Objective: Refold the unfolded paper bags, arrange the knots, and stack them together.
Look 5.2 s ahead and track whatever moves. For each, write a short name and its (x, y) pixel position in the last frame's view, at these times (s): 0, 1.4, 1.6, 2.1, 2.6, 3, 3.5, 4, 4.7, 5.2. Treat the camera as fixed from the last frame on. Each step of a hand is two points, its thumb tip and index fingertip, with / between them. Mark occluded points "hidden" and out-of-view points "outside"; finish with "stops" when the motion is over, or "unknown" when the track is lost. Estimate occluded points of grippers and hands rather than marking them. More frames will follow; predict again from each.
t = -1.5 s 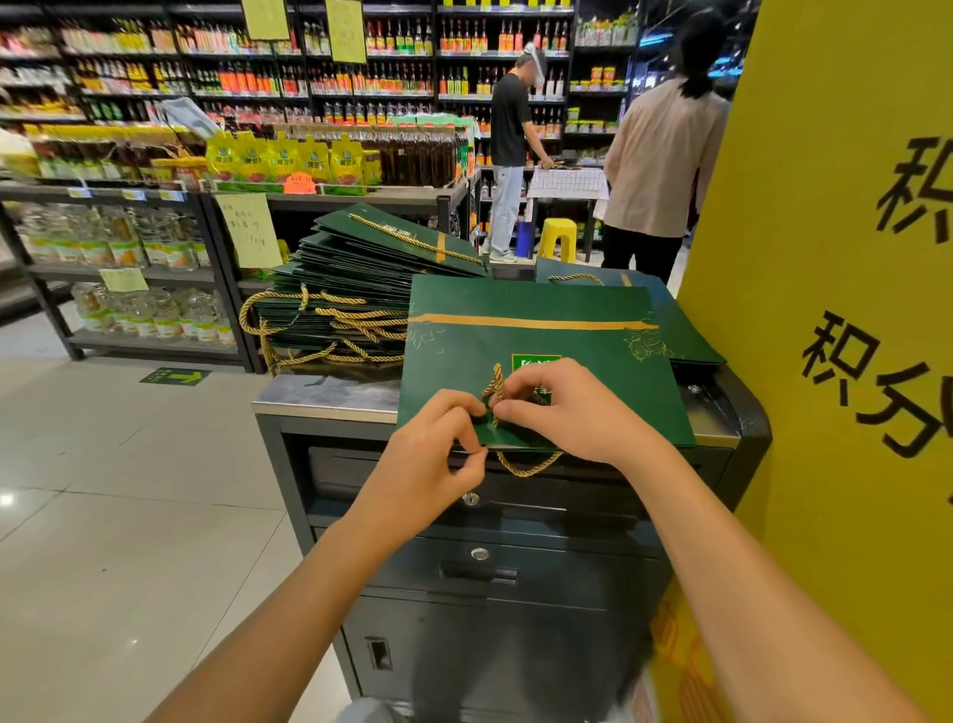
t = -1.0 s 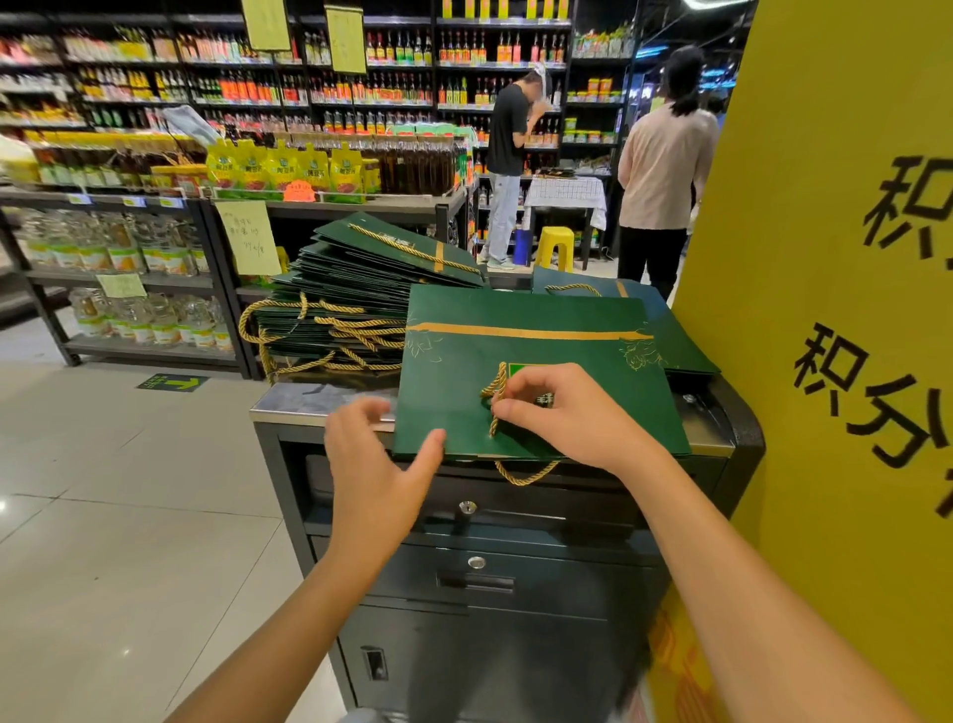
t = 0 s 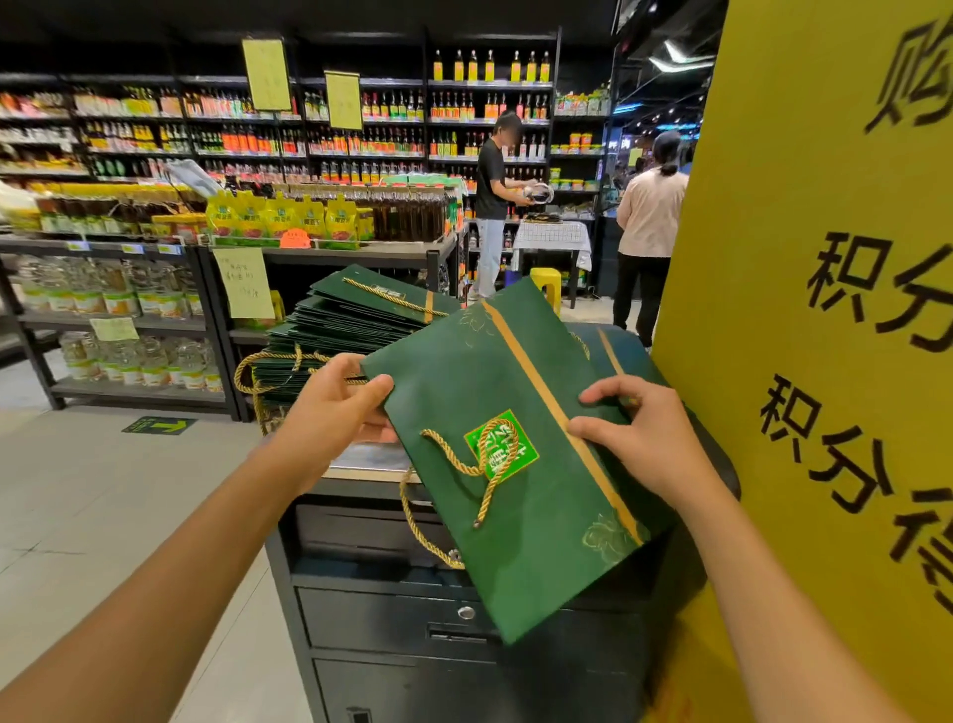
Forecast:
green paper gift bag with gold rope handles: (514, 444) (586, 331) (585, 333) (579, 351) (573, 337) (570, 310) stops
green paper gift bag with gold rope handles: (384, 297) (384, 297) (384, 297) (384, 297) (384, 297) (384, 297) (392, 295) (432, 261) (528, 357) (520, 403)
left hand: (391, 380)/(391, 370) (536, 349)/(527, 337) (540, 339)/(543, 319) (573, 368)/(564, 348) (571, 352)/(559, 331) (423, 267)/(415, 279) (331, 283)/(316, 299) (364, 298)/(349, 289) (486, 415)/(457, 427) (430, 390)/(435, 372)
right hand: (568, 425)/(582, 404) (627, 359)/(634, 355) (621, 359)/(630, 351) (578, 366)/(589, 350) (583, 351)/(596, 339) (484, 301)/(511, 322) (442, 322)/(480, 330) (499, 295)/(510, 297) (605, 345)/(608, 347) (618, 362)/(617, 350)

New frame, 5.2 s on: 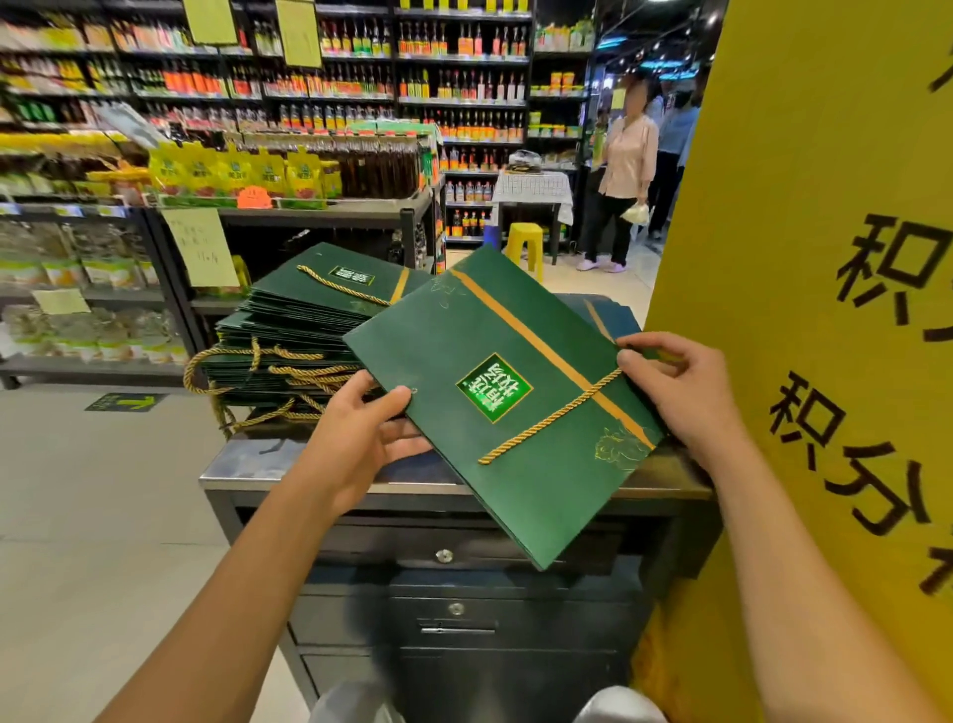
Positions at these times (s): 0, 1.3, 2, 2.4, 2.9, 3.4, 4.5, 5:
green paper gift bag with gold rope handles: (509, 400) (554, 398) stops
left hand: (409, 392)/(413, 371) (483, 470)/(477, 415) (475, 458)/(472, 427) (474, 458)/(472, 429) (475, 450)/(472, 432) (479, 465)/(455, 464) (483, 480)/(473, 481) (462, 477)/(439, 435)
right hand: (618, 355)/(616, 341) (557, 408)/(555, 404) (511, 436)/(512, 431) (508, 441)/(504, 435) (505, 465)/(494, 445) (512, 462)/(497, 447) (511, 456)/(505, 442) (509, 474)/(502, 444)

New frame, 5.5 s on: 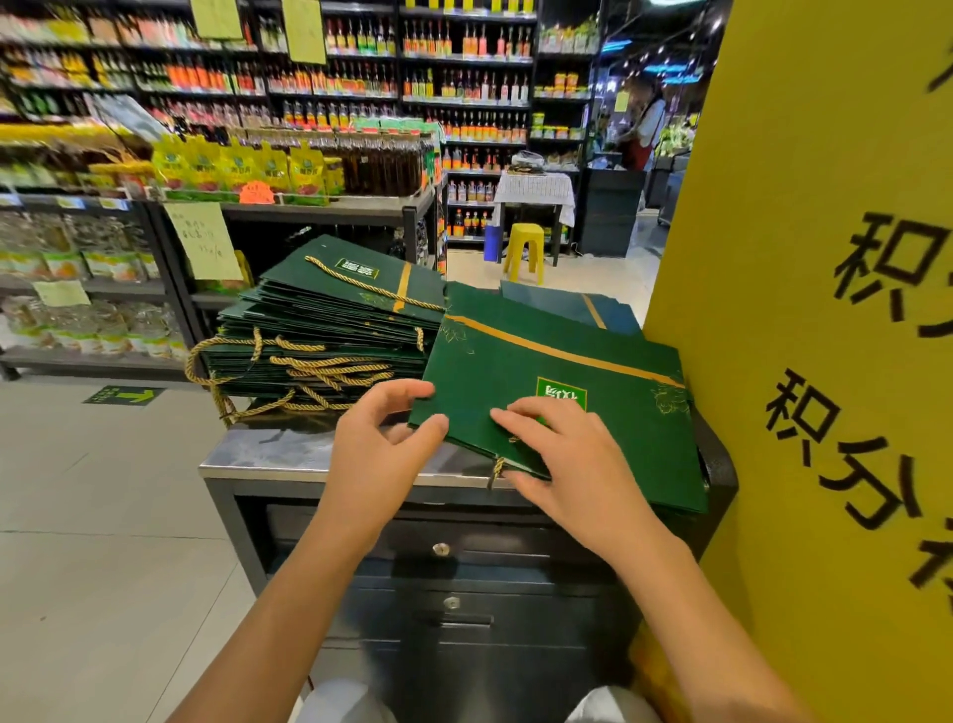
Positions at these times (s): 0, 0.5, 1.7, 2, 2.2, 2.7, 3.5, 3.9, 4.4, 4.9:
green paper gift bag with gold rope handles: (558, 395) (581, 251) (532, 372) (526, 377) (527, 378) (528, 380) (524, 377) (527, 376) (527, 385) (524, 327)
left hand: (439, 421)/(434, 390) (427, 329)/(435, 314) (430, 381)/(430, 361) (425, 385)/(425, 366) (425, 387)/(426, 367) (426, 385)/(427, 369) (425, 385)/(428, 370) (425, 384)/(428, 366) (420, 385)/(429, 372) (422, 370)/(434, 375)
right hand: (507, 479)/(495, 410) (619, 300)/(608, 257) (487, 465)/(491, 434) (492, 451)/(488, 439) (503, 438)/(499, 440) (518, 425)/(511, 420) (573, 436)/(586, 431) (600, 373)/(595, 378) (509, 480)/(512, 376) (571, 394)/(545, 329)

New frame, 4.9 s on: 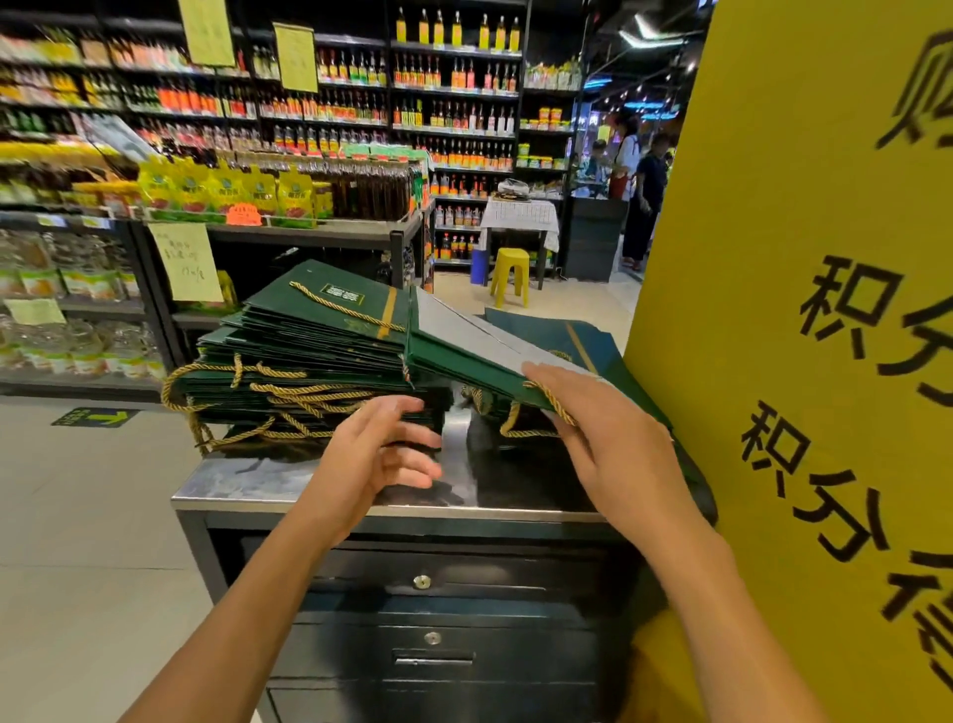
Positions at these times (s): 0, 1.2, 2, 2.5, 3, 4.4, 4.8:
green paper gift bag with gold rope handles: (506, 358) (590, 225) (559, 446) (538, 451) (532, 458) (574, 446) (589, 358)
left hand: (405, 398)/(418, 403) (445, 361)/(451, 345) (467, 430)/(479, 428) (461, 429)/(475, 434) (457, 431)/(469, 432) (438, 409)/(440, 393) (460, 393)/(483, 352)
right hand: (553, 423)/(526, 360) (607, 322)/(694, 270) (500, 413)/(511, 393) (516, 394)/(514, 401) (481, 504)/(471, 466) (594, 470)/(612, 432) (604, 397)/(624, 369)

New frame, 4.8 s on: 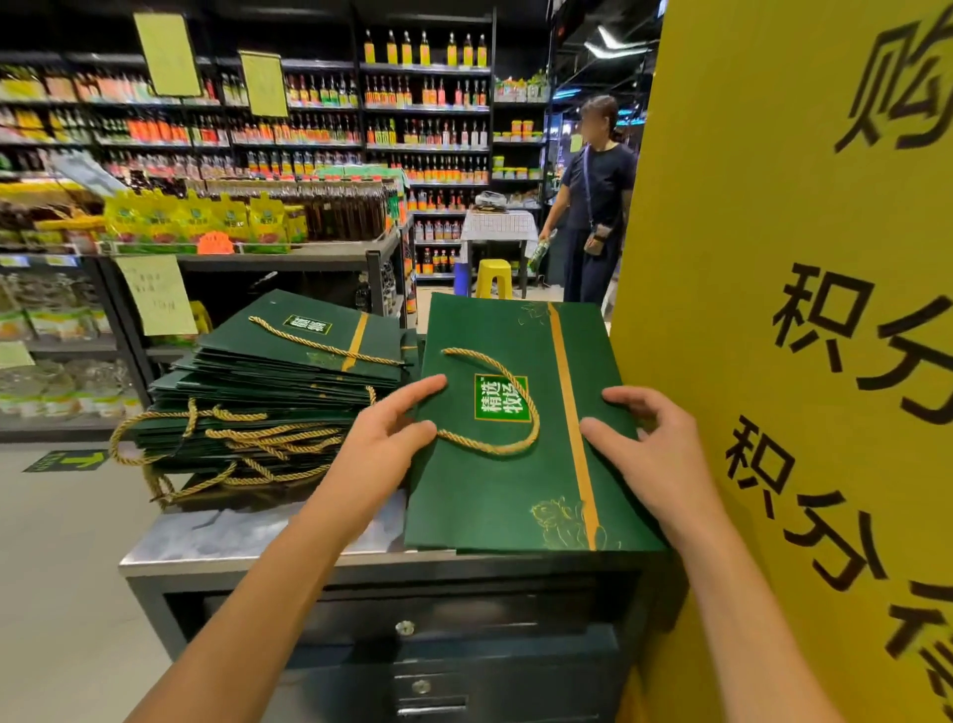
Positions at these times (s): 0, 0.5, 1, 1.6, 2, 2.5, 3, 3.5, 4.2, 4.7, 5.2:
green paper gift bag with gold rope handles: (529, 417) (527, 342) (532, 348) (522, 366) (521, 352) stops
green paper gift bag with gold rope handles: (304, 334) (304, 334) (304, 334) (304, 334) (304, 334) (315, 334) (316, 325) (356, 285) (461, 379) (467, 405) (484, 386)
left hand: (428, 428)/(449, 382) (477, 364)/(476, 344) (509, 350)/(510, 326) (513, 383)/(513, 358) (482, 332)/(475, 345) (231, 315)/(202, 340) (220, 337)/(206, 342) (251, 345)/(234, 329) (326, 352)/(299, 364) (303, 378)/(319, 366) (343, 416)/(348, 394)
right hand: (579, 421)/(599, 390) (574, 372)/(585, 360) (536, 362)/(548, 342) (532, 383)/(541, 364) (528, 336)/(534, 355) (374, 354)/(410, 385) (364, 352)/(398, 369) (421, 325)/(447, 300) (591, 373)/(593, 364) (601, 380)/(596, 359) (617, 348)/(612, 336)

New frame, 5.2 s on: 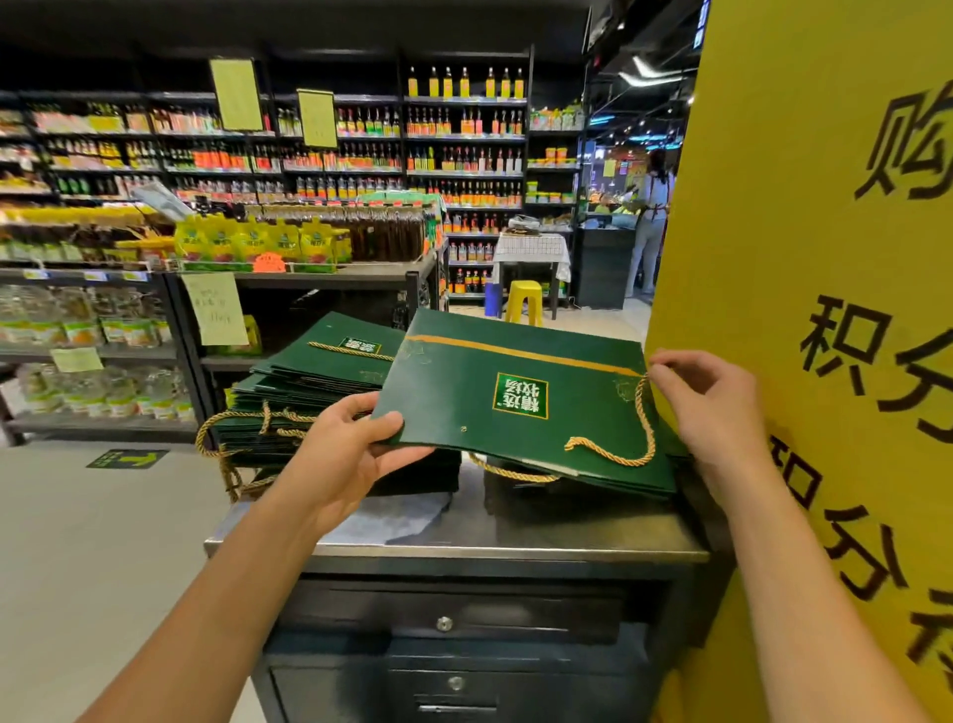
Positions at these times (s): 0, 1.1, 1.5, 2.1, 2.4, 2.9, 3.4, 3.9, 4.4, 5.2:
green paper gift bag with gold rope handles: (524, 400) (556, 410) (565, 414) (563, 419) stops
left hand: (401, 420)/(405, 401) (518, 451)/(504, 427) (512, 458)/(503, 434) (508, 450)/(506, 436) (506, 449)/(506, 436) (510, 451)/(509, 438) (511, 448)/(508, 437) (507, 449)/(493, 440) (521, 455)/(507, 443) (513, 453)/(507, 458)
right hand: (651, 367)/(647, 356) (545, 416)/(544, 406) (548, 432)/(547, 424) (545, 440)/(538, 430) (549, 445)/(536, 431) (543, 441)/(538, 430) (538, 463)/(530, 438) (546, 440)/(534, 429) (543, 443)/(532, 432) (541, 445)/(533, 424)

